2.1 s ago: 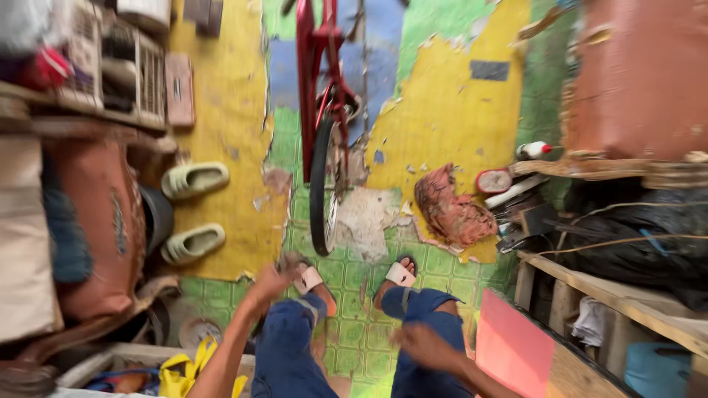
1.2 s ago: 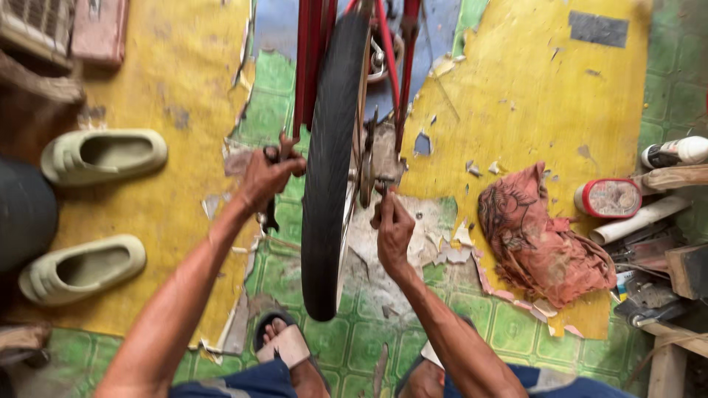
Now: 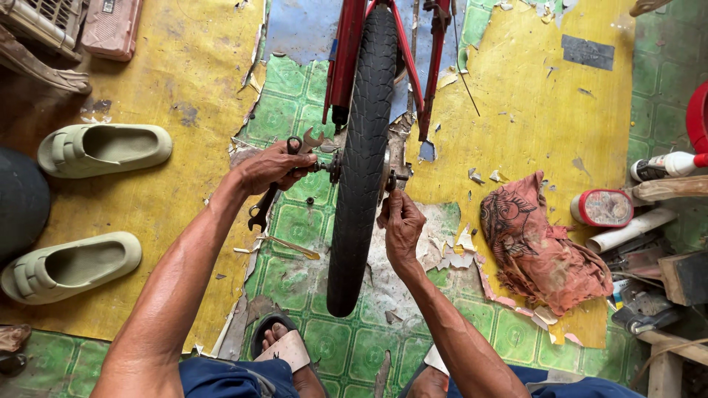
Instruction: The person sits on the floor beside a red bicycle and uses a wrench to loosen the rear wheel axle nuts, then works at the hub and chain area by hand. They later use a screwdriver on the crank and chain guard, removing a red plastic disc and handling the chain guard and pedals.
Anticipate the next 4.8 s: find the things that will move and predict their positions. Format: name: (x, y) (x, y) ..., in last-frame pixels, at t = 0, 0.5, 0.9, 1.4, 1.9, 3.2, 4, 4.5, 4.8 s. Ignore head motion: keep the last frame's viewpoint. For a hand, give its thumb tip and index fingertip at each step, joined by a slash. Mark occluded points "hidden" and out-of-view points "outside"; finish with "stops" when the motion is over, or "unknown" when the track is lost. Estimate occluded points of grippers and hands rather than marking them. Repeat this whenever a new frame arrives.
bicycle rear wheel with black tire: (363, 166) (368, 167) (386, 167) (396, 168) (388, 168) (367, 167) (367, 167) (383, 175) (386, 175)
silver combination wrench: (393, 186) (421, 196) (433, 179) (435, 177) (436, 175) (512, 105) (443, 141) hidden hidden
black wrench: (271, 193) (278, 221) (288, 231) (312, 227) (290, 229) stops
second silver wrench: (305, 148) (277, 180) (283, 210) (296, 196) (282, 187) (451, 81) hidden hidden hidden
left hand: (318, 155)/(304, 166) (304, 155)/(300, 163) (305, 185)/(312, 195) (314, 184)/(320, 184) (294, 170)/(307, 173) (433, 99)/(446, 80) (308, 187)/(313, 194) (338, 188)/(343, 193) (339, 184)/(343, 187)
right hand: (395, 192)/(382, 191) (404, 186)/(400, 182) (414, 181)/(416, 193) (421, 183)/(417, 186) (420, 175)/(419, 178) (490, 159)/(485, 114) (453, 138)/(440, 159) (418, 212)/(414, 202) (422, 210)/(416, 211)

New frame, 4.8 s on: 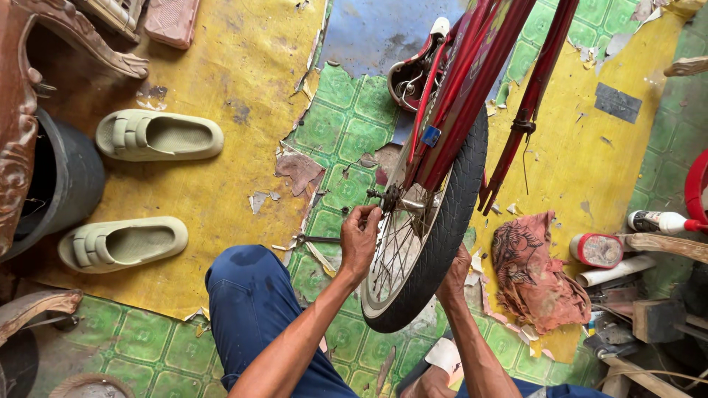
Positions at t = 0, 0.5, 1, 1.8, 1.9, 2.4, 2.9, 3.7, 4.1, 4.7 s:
bicycle rear wheel with black tire: (425, 216) (420, 209) (411, 201) (410, 201) (410, 201) (428, 206) stops
silver combination wrench: hidden hidden (422, 246) (423, 251) (424, 251) (432, 266) (442, 267) (438, 269) (433, 268) (432, 258)
left hand: (378, 211)/(380, 211) (376, 199)/(368, 197) (373, 192)/(376, 182) (374, 193)/(375, 190) (374, 191)/(374, 188) (384, 195)/(387, 193) (383, 200)/(386, 198) stops
right hand: (443, 240)/(437, 240) (440, 227)/(435, 213) (431, 222)/(429, 205) (429, 221)/(427, 205) (430, 220)/(428, 205) (441, 217)/(433, 220) (439, 214)/(438, 221) (443, 219)/(437, 221) (441, 223)/(435, 213) (439, 224)/(434, 210)

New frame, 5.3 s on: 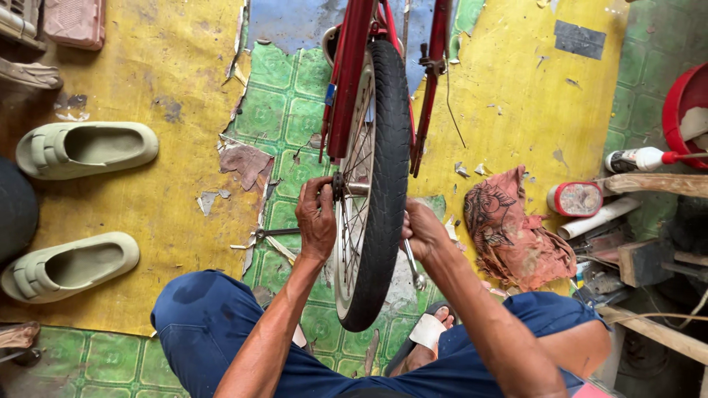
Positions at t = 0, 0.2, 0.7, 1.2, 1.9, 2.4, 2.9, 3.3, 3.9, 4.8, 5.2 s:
bicycle rear wheel with black tire: (372, 188) (363, 187) (360, 186) (356, 185) (363, 185) (366, 185) (363, 185) (357, 182) (357, 182) (360, 184) (362, 188)
silver combination wrench: (409, 252) (406, 243) (395, 234) (384, 225) (389, 240) (409, 247) hidden hidden hidden hidden (424, 239)
right hand: (393, 190)/(392, 195) (397, 196)/(397, 200) (386, 201)/(387, 183) (386, 198)/(382, 184) (390, 194)/(386, 186) (391, 186)/(386, 194) (389, 201)/(389, 183) (385, 198)/(390, 176) (382, 198)/(381, 178) (387, 198)/(387, 177) (397, 193)/(387, 194)

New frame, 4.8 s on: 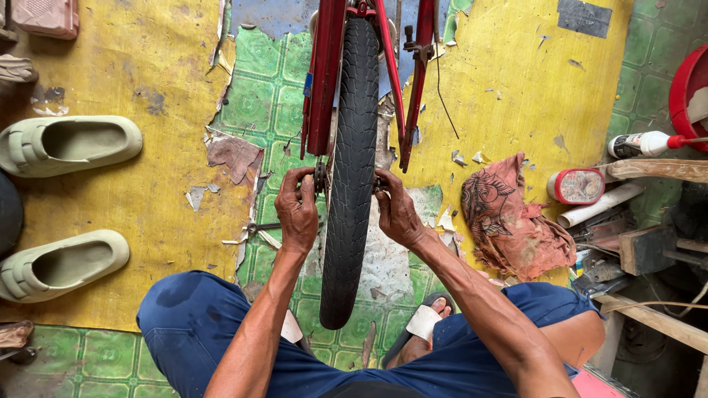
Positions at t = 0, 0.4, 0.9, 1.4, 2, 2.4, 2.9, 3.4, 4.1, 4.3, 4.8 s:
bicycle rear wheel with black tire: (351, 177) (354, 180) (353, 180) (372, 178) (355, 179) (350, 180) stops
silver combination wrench: hidden (416, 234) (406, 248) (405, 241) (405, 233) stops
black wrench: (264, 227) (264, 227) (264, 227) (264, 227) (268, 259) (269, 264) (331, 229) (400, 192) (383, 202) (384, 216) (381, 196)
right hand: (380, 190)/(379, 168) (390, 184)/(380, 186) (399, 195)/(400, 191) (305, 307)/(298, 285) (312, 278)/(307, 265) (302, 279)/(294, 270) (385, 259)/(374, 256) (395, 202)/(395, 175) (385, 188)/(381, 176) (383, 192)/(375, 181) (382, 194)/(376, 178)

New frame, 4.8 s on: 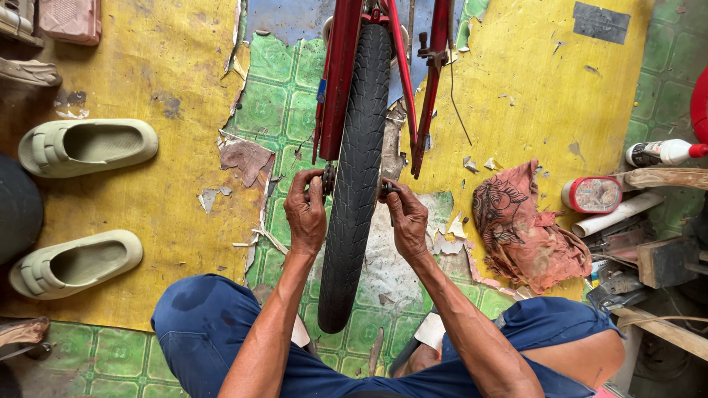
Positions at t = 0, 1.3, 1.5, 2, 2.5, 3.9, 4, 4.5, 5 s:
black wrench: (387, 199) (388, 231) (388, 232) (384, 229) (417, 199) (389, 203) (384, 209) (380, 220) (378, 223)
right hand: (389, 197)/(383, 181) (392, 200)/(384, 191) (395, 202)/(382, 199) (376, 261)/(382, 248) (430, 213)/(426, 192) (381, 197)/(379, 192) (376, 209)/(371, 212) (384, 211)/(387, 209) (411, 192)/(409, 177)

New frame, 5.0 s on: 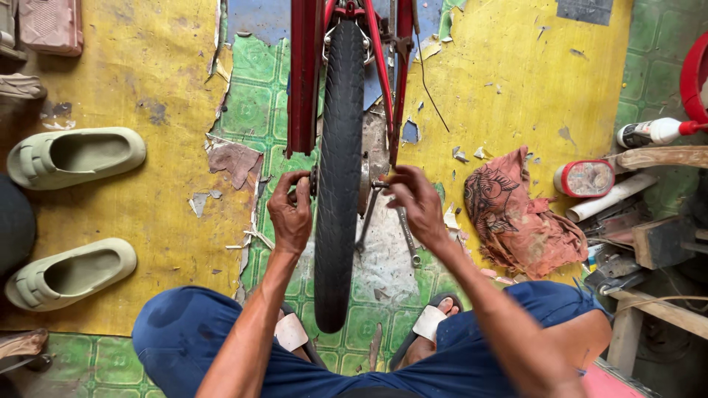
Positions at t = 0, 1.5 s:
bicycle rear wheel with black tire: (338, 179) (324, 168)
right hand: (398, 186)/(396, 171) (378, 168)/(383, 183)

